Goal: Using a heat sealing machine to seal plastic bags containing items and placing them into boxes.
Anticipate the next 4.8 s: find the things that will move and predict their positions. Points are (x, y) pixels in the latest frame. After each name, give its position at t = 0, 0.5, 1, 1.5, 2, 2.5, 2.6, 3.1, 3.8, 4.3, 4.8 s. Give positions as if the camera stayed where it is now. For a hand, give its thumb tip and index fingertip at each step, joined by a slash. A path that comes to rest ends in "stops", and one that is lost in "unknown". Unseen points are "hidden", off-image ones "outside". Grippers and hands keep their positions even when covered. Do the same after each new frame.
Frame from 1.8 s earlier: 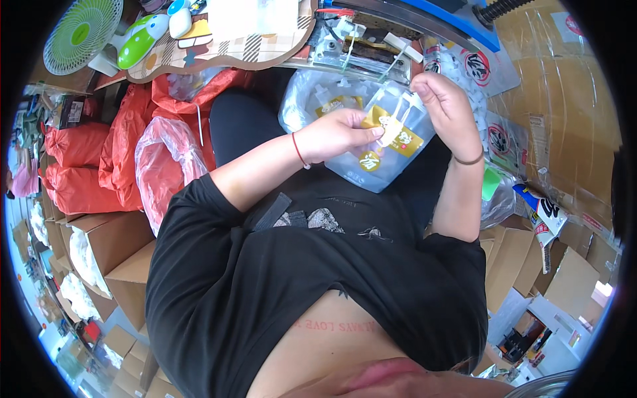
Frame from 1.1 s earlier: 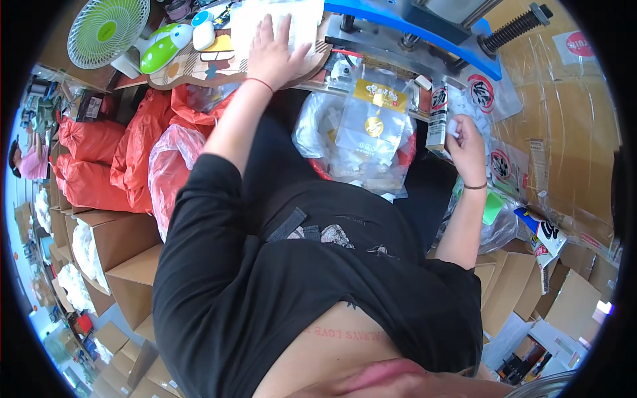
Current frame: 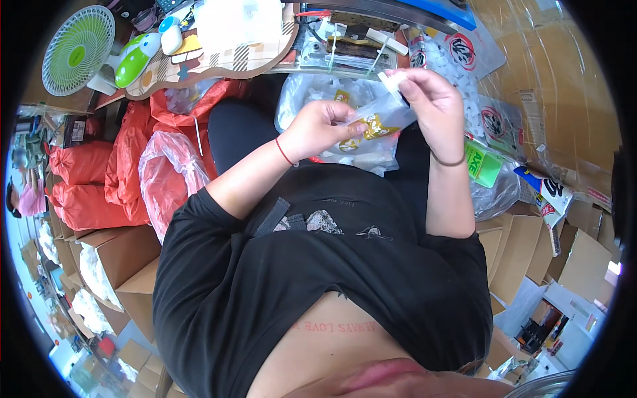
clear pouch with gold label: (372, 123) (380, 131) (379, 127) (382, 139) (364, 110) (356, 87) (356, 87) hidden hidden hidden hidden
clear pouch with gold label: hidden hidden hidden hidden hidden hidden (247, 30) (365, 98) (357, 86) (355, 86) hidden
clear pouch with gold label: hidden hidden hidden hidden hidden hidden hidden hidden hidden (282, 59) (372, 128)
white plastic spout: (393, 83) (400, 81) (395, 109) (412, 92) (376, 62) hidden hidden hidden hidden hidden hidden
white plastic spout: hidden hidden hidden hidden hidden hidden hidden hidden hidden (415, 97) (396, 87)
left hand: (363, 129)/(361, 130) (376, 134)/(381, 137) (366, 124)/(365, 132) (377, 131)/(383, 137) (363, 117)/(370, 112) (278, 41)/(265, 29) (269, 48)/(264, 39) (346, 101)/(349, 103) (346, 66)/(342, 67) (284, 72)/(281, 58) (364, 119)/(370, 117)
right hand: (408, 86)/(405, 81) (420, 77)/(413, 75) (400, 101)/(397, 104) (419, 89)/(413, 87) (443, 86)/(446, 74) (451, 85)/(458, 76) (457, 83)/(463, 75) (385, 54)/(385, 59) (437, 104)/(438, 91) (423, 97)/(423, 87) (400, 82)/(394, 77)

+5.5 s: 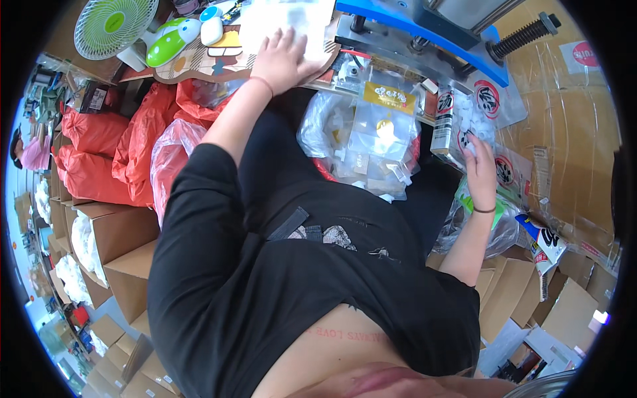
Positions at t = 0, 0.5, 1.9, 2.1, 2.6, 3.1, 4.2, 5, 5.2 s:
clear pouch with gold label: hidden hidden (321, 73) (372, 113) (388, 142) (385, 116) hidden hidden hidden
clear pouch with gold label: hidden hidden hidden hidden hidden hidden hidden (360, 102) (385, 130)
white plastic spout: hidden hidden (413, 136) (417, 104) (406, 98) hidden hidden hidden hidden
white plastic spout: hidden hidden hidden hidden hidden hidden (469, 135) (408, 117) (411, 95)
left hand: (314, 49)/(300, 23) (360, 120)/(353, 124) (319, 87)/(317, 79) (356, 114)/(348, 119) (391, 140)/(396, 140) (309, 47)/(298, 22) (394, 113)/(396, 110) (343, 111)/(341, 111) (369, 134)/(366, 136)
right hand: (466, 152)/(468, 144) (419, 117)/(418, 111) (419, 132)/(418, 125) (420, 109)/(416, 103) (461, 128)/(463, 114) (468, 154)/(467, 144) (464, 128)/(469, 117) (407, 120)/(407, 116) (421, 99)/(419, 96)

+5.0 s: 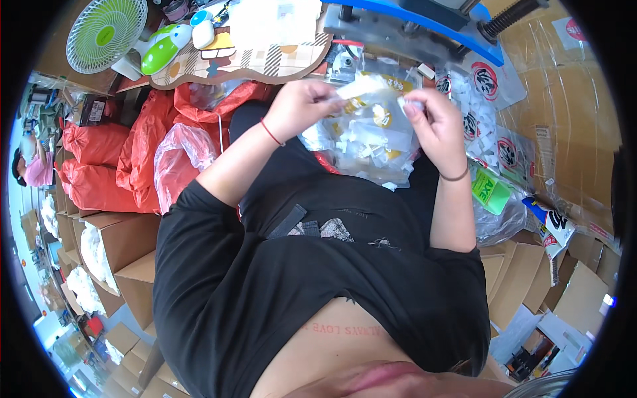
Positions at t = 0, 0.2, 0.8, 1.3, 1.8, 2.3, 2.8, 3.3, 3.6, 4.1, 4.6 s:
clear pouch with gold label: (356, 93) (382, 119) (382, 105) (382, 105) hidden hidden hidden hidden hidden hidden hidden
clear pouch with gold label: hidden hidden hidden (297, 68) (371, 115) (386, 151) (375, 130) (379, 105) (377, 106) (375, 98) hidden
white plastic spout: (404, 103) (405, 80) hidden hidden hidden hidden hidden hidden hidden hidden hidden
white plastic spout: hidden hidden hidden hidden (449, 128) (415, 113) (392, 82) hidden hidden hidden hidden
left hand: (339, 103)/(338, 103) (367, 124)/(364, 125) (361, 73)/(352, 68) (296, 82)/(296, 72) (358, 117)/(357, 117) (380, 135)/(381, 137) (369, 124)/(375, 119) (375, 91)/(379, 89) (370, 96)/(376, 94) (317, 123)/(311, 110) (266, 237)/(264, 234)
right hand: (403, 106)/(403, 103) (416, 84)/(413, 81) (450, 133)/(450, 127) (455, 130)/(454, 125) (443, 125)/(437, 110) (414, 111)/(414, 106) (412, 152)/(425, 127) (375, 158)/(378, 141) (373, 149)/(372, 141) (429, 169)/(428, 162) (468, 127)/(468, 122)

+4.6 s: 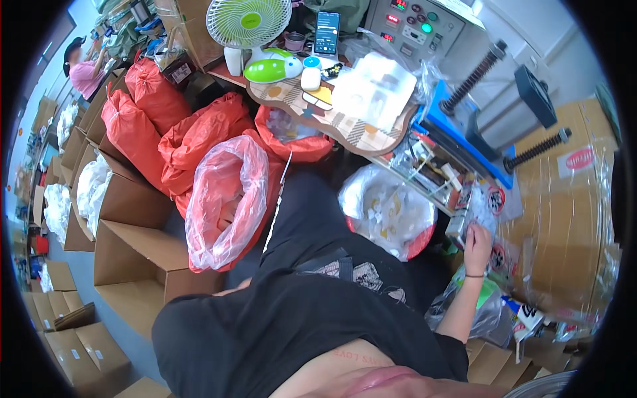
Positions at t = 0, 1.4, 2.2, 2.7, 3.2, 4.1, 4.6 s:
clear pouch with gold label: hidden hidden hidden hidden hidden (351, 148) (418, 230)
white plastic spout: hidden hidden hidden hidden (467, 226) (456, 215) (448, 206)
left hand: (264, 273)/(261, 270) (279, 227)/(280, 239) (411, 360)/(458, 358) outside/(454, 391) (392, 99)/(389, 73) (358, 160)/(360, 137) (416, 229)/(415, 232)
right hand: (472, 231)/(473, 228) (464, 234)/(464, 229) (463, 224)/(470, 211) (461, 222)/(466, 214) (465, 226)/(469, 218) (483, 222)/(482, 217) (455, 203)/(450, 199)

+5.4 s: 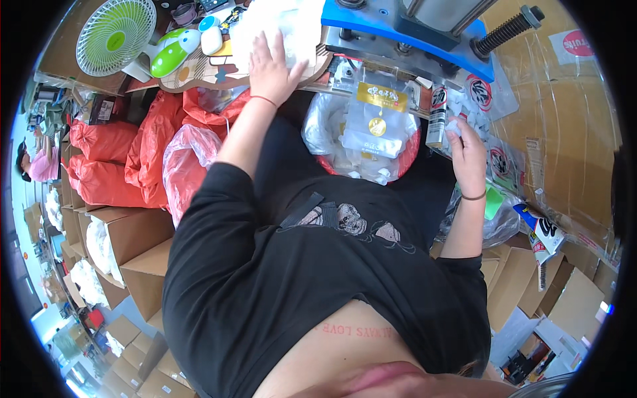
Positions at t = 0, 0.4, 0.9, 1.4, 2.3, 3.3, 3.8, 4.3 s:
clear pouch with gold label: hidden (342, 99) (397, 154) (380, 113) hidden hidden hidden hidden
clear pouch with gold label: hidden hidden hidden hidden (385, 142) (401, 165) (400, 164) (380, 112)
white plastic spout: (453, 127) (400, 128) (420, 112) hidden hidden hidden hidden hidden
white plastic spout: hidden hidden hidden hidden (447, 116) (450, 123) (432, 131) hidden
left hand: (298, 48)/(271, 31) (333, 106)/(329, 105) (392, 160)/(396, 160) (314, 57)/(292, 39) (376, 145)/(375, 144) (398, 157)/(402, 160) (397, 159)/(402, 158) (359, 82)/(353, 74)
right hand: (452, 132)/(454, 126) (404, 126)/(401, 121) (434, 111)/(431, 101) (445, 146)/(446, 140) (453, 119)/(452, 107) (453, 134)/(449, 123) (450, 134)/(446, 123) (466, 122)/(474, 113)

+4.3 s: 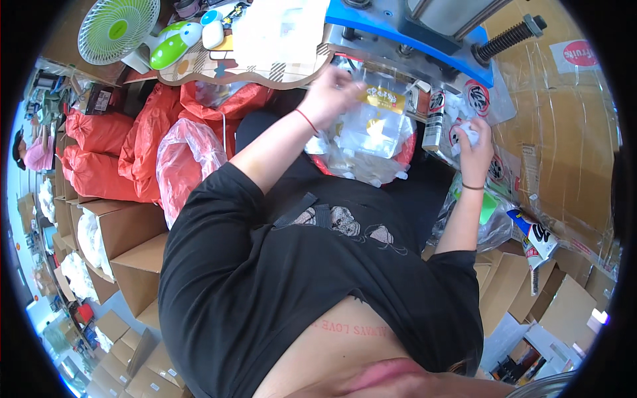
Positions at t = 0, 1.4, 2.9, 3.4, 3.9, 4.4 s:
clear pouch with gold label: hidden hidden hidden (320, 82) (386, 158) (397, 163)
white plastic spout: hidden hidden hidden (432, 131) (428, 113) (430, 120)
left hand: (359, 83)/(354, 75) (378, 102)/(379, 102) (371, 96)/(368, 95) (313, 94)/(308, 79) (389, 146)/(389, 151) (401, 157)/(402, 161)
right hand: (464, 128)/(472, 119) (444, 122)/(444, 106) (448, 155)/(447, 147) (432, 128)/(438, 118) (420, 108)/(420, 107) (435, 112)/(432, 115)

